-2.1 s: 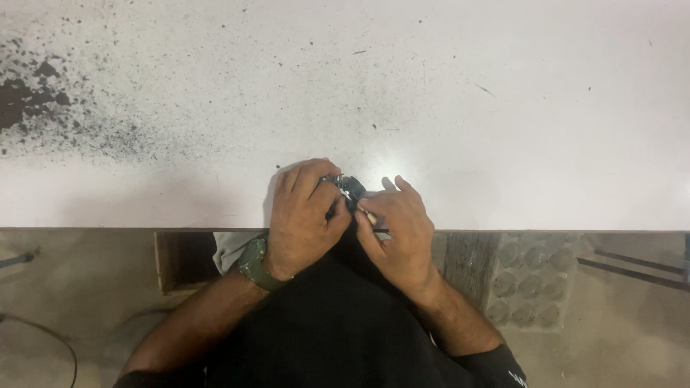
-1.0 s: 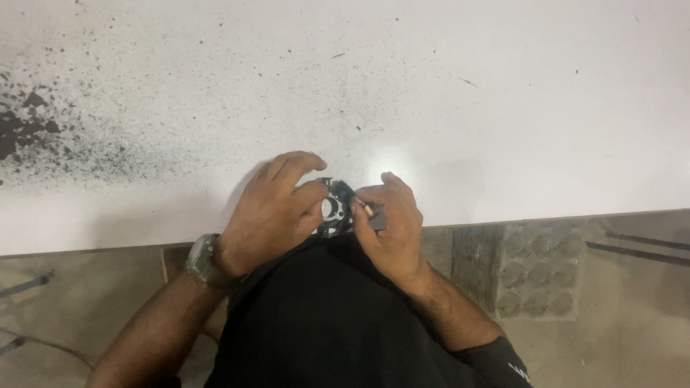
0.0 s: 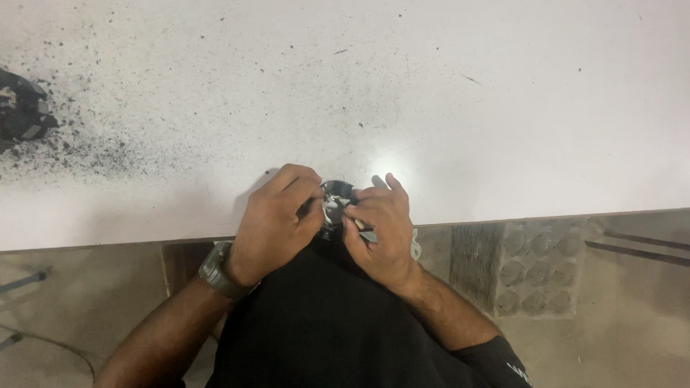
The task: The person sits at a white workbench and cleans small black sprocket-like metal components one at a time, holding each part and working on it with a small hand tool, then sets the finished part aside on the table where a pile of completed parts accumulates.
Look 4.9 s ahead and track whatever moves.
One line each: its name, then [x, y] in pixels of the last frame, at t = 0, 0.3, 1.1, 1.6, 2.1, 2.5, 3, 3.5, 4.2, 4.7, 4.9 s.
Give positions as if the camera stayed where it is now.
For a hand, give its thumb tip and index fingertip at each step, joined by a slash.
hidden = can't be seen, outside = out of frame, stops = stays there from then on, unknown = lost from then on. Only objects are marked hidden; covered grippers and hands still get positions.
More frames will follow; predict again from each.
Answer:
small blade tool with pale handle: [355, 221] [352, 223] [351, 223] [493, 177] [635, 131] [521, 153] [385, 193] [365, 195] [358, 212] stops
black sprocket-like metal part: [334, 207] [336, 208] [335, 208] [333, 205] [643, 66] hidden hidden hidden hidden hidden hidden
black sprocket-like metal part: [14, 108] [14, 108] [14, 108] [14, 108] [14, 108] [75, 128] [334, 199] [341, 199] [335, 199] [339, 196] [340, 193]
left hand: [320, 202]/[319, 194] [322, 200]/[322, 194] [317, 206]/[317, 195] [300, 197]/[301, 192] [14, 142]/outside [116, 149]/[5, 54] [351, 231]/[320, 168] [340, 203]/[339, 181] [337, 208]/[337, 194] [338, 200]/[333, 196] [338, 198]/[334, 194]
right hand: [347, 216]/[351, 210] [346, 219]/[350, 214] [342, 216]/[346, 212] [341, 213]/[341, 209] [623, 148]/[635, 137] [521, 156]/[536, 154] [383, 196]/[390, 187] [361, 198]/[368, 186] [353, 209]/[357, 200] stops

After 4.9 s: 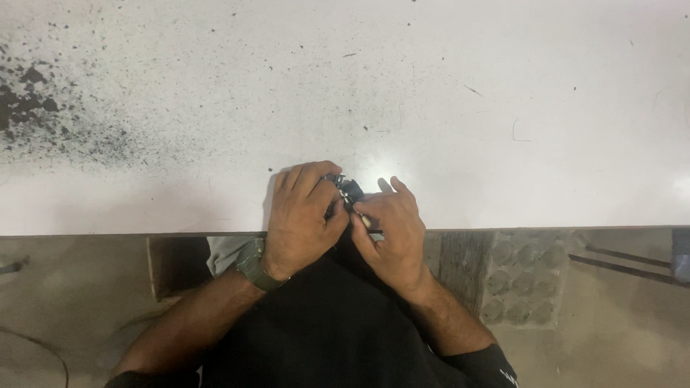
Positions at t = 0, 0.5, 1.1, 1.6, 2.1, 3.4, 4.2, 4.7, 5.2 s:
small blade tool with pale handle: [363, 218] [375, 211] [366, 210] [364, 211] [359, 214] hidden [469, 167] [428, 158] [396, 194]
black sprocket-like metal part: [342, 195] [340, 204] [347, 205] [349, 209] [347, 210] [340, 200] outside hidden hidden
black sprocket-like metal part: hidden hidden [36, 93] [36, 93] [36, 93] [36, 93] [66, 92] [80, 91] [332, 194]
left hand: [339, 201]/[336, 197] [332, 202]/[326, 185] [335, 202]/[328, 180] [326, 198]/[327, 180] [320, 199]/[324, 181] [309, 207]/[308, 199] unknown
right hand: [354, 213]/[358, 206] [366, 208]/[371, 201] [359, 207]/[367, 198] [356, 207]/[365, 199] [348, 210]/[354, 203] [333, 213]/[336, 206] [468, 171]/[476, 166] [426, 161]/[435, 153] [392, 197]/[399, 188]

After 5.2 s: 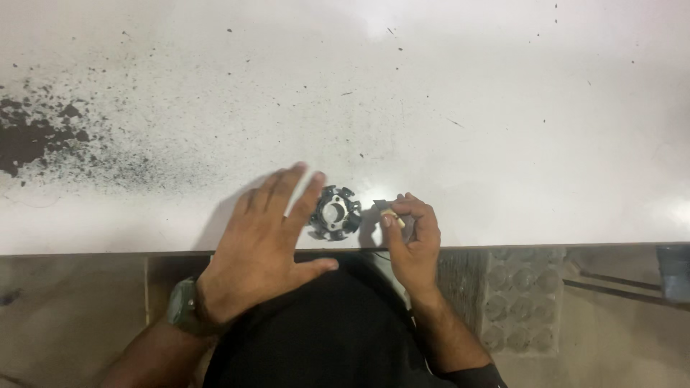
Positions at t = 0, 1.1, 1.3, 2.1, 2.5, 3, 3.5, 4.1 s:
small blade tool with pale handle: [390, 213] [373, 226] [370, 240] [366, 239] [368, 236] [369, 239] [376, 232] [374, 232]
black sprocket-like metal part: [333, 212] [351, 225] [350, 223] [347, 221] [351, 219] [350, 216] [346, 225] [345, 227]
left hand: [332, 262]/[316, 172] [345, 248]/[346, 228] [349, 231]/[348, 213] [346, 227]/[346, 218] [349, 222]/[347, 215] [346, 224]/[346, 215] [342, 223]/[337, 207] [336, 217]/[339, 208]
right hand: [387, 216]/[393, 208] [366, 226]/[373, 218] [364, 238]/[371, 229] [360, 236]/[366, 228] [363, 235]/[368, 226] [361, 234]/[363, 227] [370, 230]/[375, 222] [366, 229]/[372, 221]

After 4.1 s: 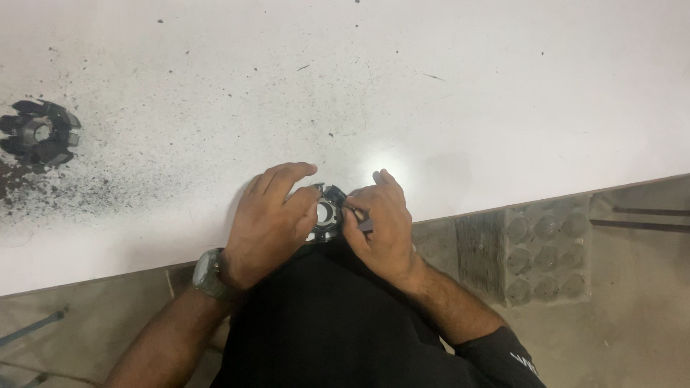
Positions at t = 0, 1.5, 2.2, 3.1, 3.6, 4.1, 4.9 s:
small blade tool with pale handle: [355, 212] [346, 226] hidden [474, 153] [355, 204] [350, 200] [353, 221]
black sprocket-like metal part: [41, 133] [41, 133] [41, 133] [204, 170] [322, 204] stops
left hand: [312, 203]/[313, 194] [315, 216]/[312, 206] [304, 219]/[300, 215] [238, 202]/[196, 127] [328, 222]/[315, 203] [317, 232]/[316, 211] [325, 216]/[322, 203]
right hand: [346, 210]/[350, 202] [339, 223]/[342, 219] [355, 213]/[354, 209] [470, 157]/[482, 154] [350, 205]/[353, 195] [346, 203]/[348, 191] [346, 220]/[347, 210]

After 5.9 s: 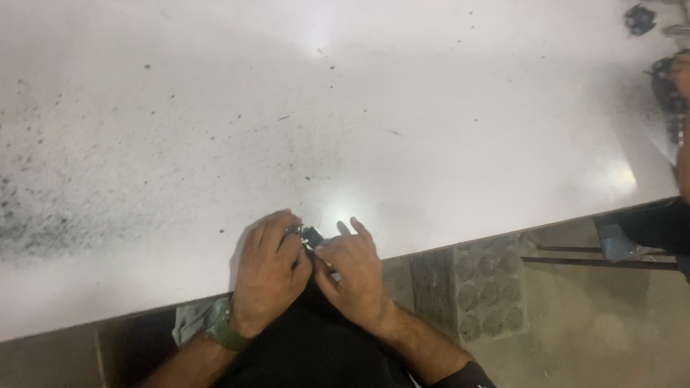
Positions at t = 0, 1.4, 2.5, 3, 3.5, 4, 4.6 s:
small blade tool with pale handle: [320, 257] [329, 249] [326, 263] [321, 264] [373, 222] [416, 186] [402, 187]
black sprocket-like metal part: [305, 239] [302, 250] [303, 247] [299, 247] [364, 209] hidden hidden
black sprocket-like metal part: outside outside outside outside outside outside [78, 193]
left hand: [303, 246]/[301, 238] [294, 247]/[293, 227] [293, 254]/[291, 238] [294, 257]/[284, 244] [202, 263]/[194, 253] unknown
right hand: [319, 258]/[319, 252] [321, 246]/[324, 239] [315, 258]/[318, 251] [313, 260]/[317, 256] [379, 211]/[384, 208] [418, 190]/[423, 186] [401, 189]/[408, 184]

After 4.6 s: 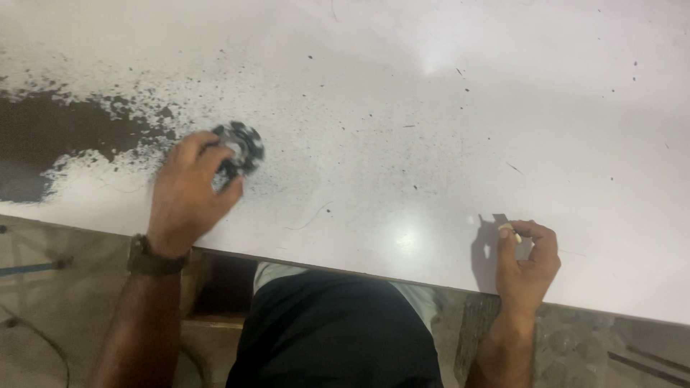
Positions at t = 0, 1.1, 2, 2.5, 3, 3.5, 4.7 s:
small blade tool with pale handle: [507, 227] [420, 250] [421, 263] [407, 276] [404, 276] [407, 274] [411, 265]
black sprocket-like metal part: [234, 150] [386, 254] [389, 257] [386, 253] [385, 251] [389, 248] [384, 255]
left hand: [242, 179]/[232, 153] [387, 245]/[394, 220] [382, 281]/[392, 261] [385, 258]/[385, 246] [382, 261]/[384, 251] [384, 254]/[381, 248] [378, 250]/[382, 234]
right hand: [505, 230]/[514, 226] [417, 253]/[424, 245] [412, 262]/[423, 255] [397, 272]/[406, 265] [396, 272]/[404, 263] [399, 270]/[408, 263] [403, 261]/[410, 255]

